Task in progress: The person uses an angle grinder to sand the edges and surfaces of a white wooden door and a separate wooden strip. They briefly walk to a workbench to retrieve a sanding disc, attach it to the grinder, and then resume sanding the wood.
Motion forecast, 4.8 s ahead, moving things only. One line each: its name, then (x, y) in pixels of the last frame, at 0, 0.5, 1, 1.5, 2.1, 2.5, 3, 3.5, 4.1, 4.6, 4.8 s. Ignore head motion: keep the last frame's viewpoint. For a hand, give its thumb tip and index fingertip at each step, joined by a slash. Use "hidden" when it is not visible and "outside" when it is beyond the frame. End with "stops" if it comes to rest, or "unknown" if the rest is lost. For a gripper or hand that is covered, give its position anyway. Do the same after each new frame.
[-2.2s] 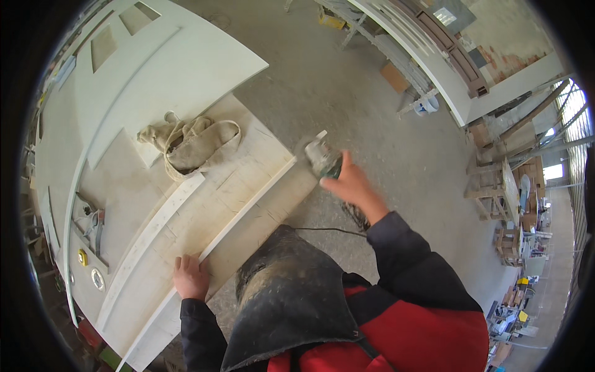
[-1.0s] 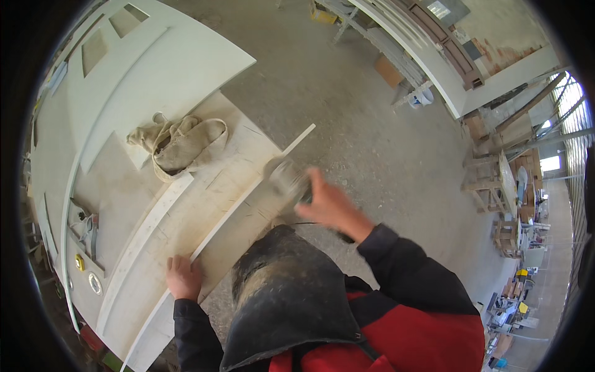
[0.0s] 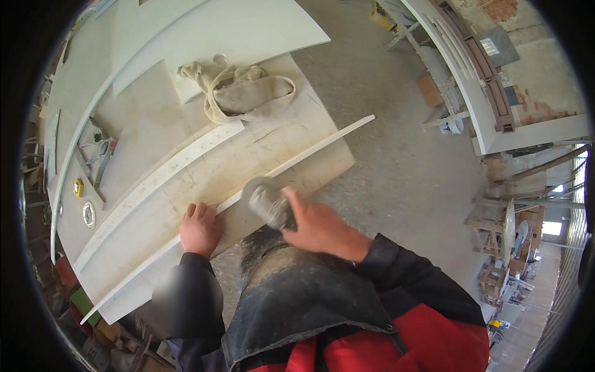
green angle grinder: (281, 213) (376, 158) (349, 166) (360, 174) (329, 172) (375, 140) (388, 145) (365, 146) (397, 184) (361, 189) (342, 198)
long white strip: (223, 206) (224, 202) (223, 206) (217, 200) (221, 200) (214, 206) (212, 202) (210, 203) (209, 198) (207, 213) (208, 217)
left hand: (220, 217)/(213, 216) (219, 215)/(212, 213) (217, 217)/(212, 211) (217, 211)/(206, 213) (218, 210)/(207, 212) (213, 214)/(202, 215) (211, 212)/(201, 214) (211, 213)/(200, 213) (211, 221)/(199, 212) (212, 227)/(200, 216) (212, 233)/(202, 220)
right hand: (289, 227)/(292, 187) (365, 167)/(384, 146) (346, 183)/(363, 153) (352, 174)/(361, 159) (320, 188)/(339, 156) (363, 149)/(386, 129) (372, 151)/(392, 138) (354, 159)/(375, 138) (402, 164)/(406, 164) (351, 200)/(370, 176) (336, 214)/(352, 181)

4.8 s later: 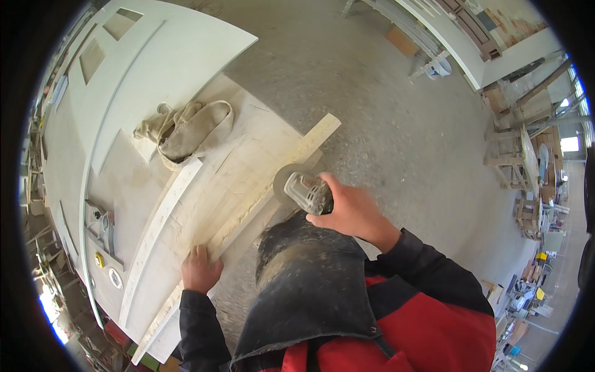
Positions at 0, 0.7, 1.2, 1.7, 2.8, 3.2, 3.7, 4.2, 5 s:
green angle grinder: (316, 197) (344, 161) (361, 148) (362, 177) (260, 344) (254, 369) outside (148, 368) (157, 361)
long white strip: (219, 244) (222, 242) (221, 242) (228, 240) (169, 279) (169, 279) (179, 288) (184, 292) (184, 293)
left hand: (218, 261)/(205, 253) (215, 259)/(205, 251) (215, 261)/(205, 254) (229, 249)/(217, 242) (157, 364)/(156, 361) (143, 366)/(143, 363) (133, 347)/(138, 348) stops
right hand: (314, 216)/(323, 176) (335, 177)/(352, 144) (347, 158)/(365, 135) (352, 181)/(360, 151) (248, 345)/(254, 324) (246, 371)/(255, 356) outside/(176, 371) outside/(143, 361) (157, 364)/(154, 355)

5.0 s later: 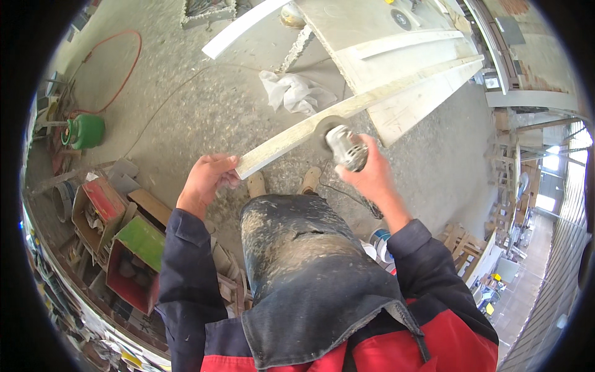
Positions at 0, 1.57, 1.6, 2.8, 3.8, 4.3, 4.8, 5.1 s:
green angle grinder: (351, 154) (424, 112) (419, 115) (414, 100) (454, 81) (459, 81) (469, 104) (470, 118)
long white strip: (386, 91) (374, 91) (371, 92) (369, 83) (389, 83) (388, 84) (393, 73) (418, 68)
left hand: (233, 156)/(239, 166) (227, 177)/(226, 167) (226, 177)/(225, 167) (203, 180)/(201, 172) (184, 200)/(182, 195) (177, 203)/(171, 195) (175, 202)/(175, 194) (246, 149)/(235, 130)
right hand: (339, 169)/(358, 136) (410, 115)/(423, 106) (409, 116)/(421, 107) (415, 114)/(418, 97) (453, 86)/(455, 78) (456, 83)/(462, 78) (480, 92)/(471, 95) (480, 105)/(469, 106)

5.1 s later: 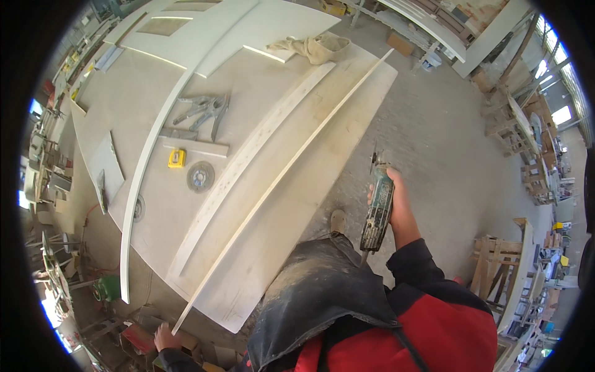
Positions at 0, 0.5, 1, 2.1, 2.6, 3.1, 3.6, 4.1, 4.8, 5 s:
green angle grinder: (380, 200) (419, 175) (429, 182) (416, 183) (418, 196) (416, 189) (412, 188) (411, 187) (412, 182) (415, 172)
long white strip: (261, 203) (267, 178) (256, 177) (194, 150) (196, 142) (194, 141) (195, 137) (183, 136) stops
shorter white strip: (237, 166) (237, 166) (237, 166) (237, 166) (237, 166) (237, 166) (237, 166) (249, 146) (259, 154) (237, 167)
left hand: (175, 334)/(166, 324) (269, 193)/(257, 184) (256, 194)/(245, 200) (198, 167)/(188, 165) (200, 154)/(193, 153) (196, 155)/(188, 152) (199, 150)/(184, 138) (250, 165)/(241, 156) (280, 205)/(278, 202) (277, 244)/(272, 247)
right hand: (390, 168)/(377, 176) (431, 145)/(418, 154) (447, 162)/(432, 166) (436, 157)/(421, 166) (440, 168)/(424, 177) (435, 163)/(420, 171) (432, 161)/(416, 170) (431, 163)/(414, 169) (429, 158)/(413, 164) (429, 148)/(413, 155)

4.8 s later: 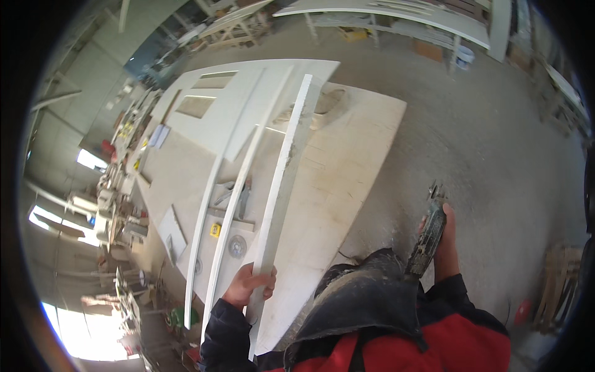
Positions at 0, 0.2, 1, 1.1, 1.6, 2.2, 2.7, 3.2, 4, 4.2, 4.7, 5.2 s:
green angle grinder: (429, 234) (430, 223) (434, 228) (430, 231) (433, 229) (436, 217) (433, 154) (417, 118) (408, 123) (411, 122) (417, 127) (411, 134)
shorter white strip: (271, 232) (262, 245) outside outside (282, 315) (295, 258) (325, 221) (331, 218) (358, 132) (357, 133) (359, 130) (361, 122)
left hand: (271, 279)/(274, 275) (270, 306)/(270, 307) outside/(159, 369) outside (227, 346)/(234, 347) (250, 299)/(252, 299) (276, 269)/(280, 267) (294, 271)/(298, 271) (378, 150)/(364, 143) stops
right hand: (447, 203)/(430, 213) (444, 193)/(429, 203) (444, 194)/(429, 207) (438, 197)/(424, 211) (445, 194)/(431, 207) (447, 189)/(434, 197) (432, 130)/(422, 142) (408, 106)/(406, 120) (397, 116)/(385, 123) (400, 116)/(387, 123) (406, 121)/(394, 128) (395, 126)/(386, 131)

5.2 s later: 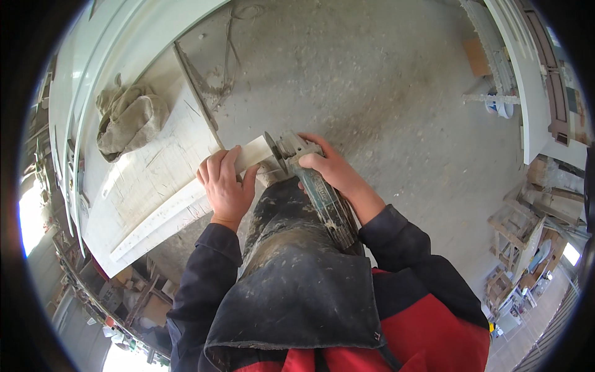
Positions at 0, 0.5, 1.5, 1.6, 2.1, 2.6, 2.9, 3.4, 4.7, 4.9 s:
green angle grinder: (318, 188) (318, 192) (316, 192) (309, 184) (312, 186) (319, 181) (322, 191) (403, 199) (234, 321) (216, 323)
shorter white strip: (181, 199) (186, 197) (188, 194) (188, 194) (189, 195) (189, 195) (189, 194) (186, 208) (140, 236) (135, 242)
left hand: (253, 167)/(237, 147) (254, 168)/(236, 149) (250, 170)/(233, 150) (249, 170)/(232, 151) (248, 170)/(230, 151) (246, 171)/(229, 151) (248, 169)/(229, 150) (215, 207)/(197, 187) (125, 265)/(119, 256) (122, 270)/(116, 262)
right hand: (304, 159)/(297, 137) (301, 169)/(298, 140) (300, 176)/(299, 144) (296, 170)/(293, 138) (301, 181)/(296, 146) (311, 152)/(287, 138) (315, 169)/(293, 153) (417, 165)/(397, 171) (245, 319)/(228, 311) (223, 325)/(213, 312)

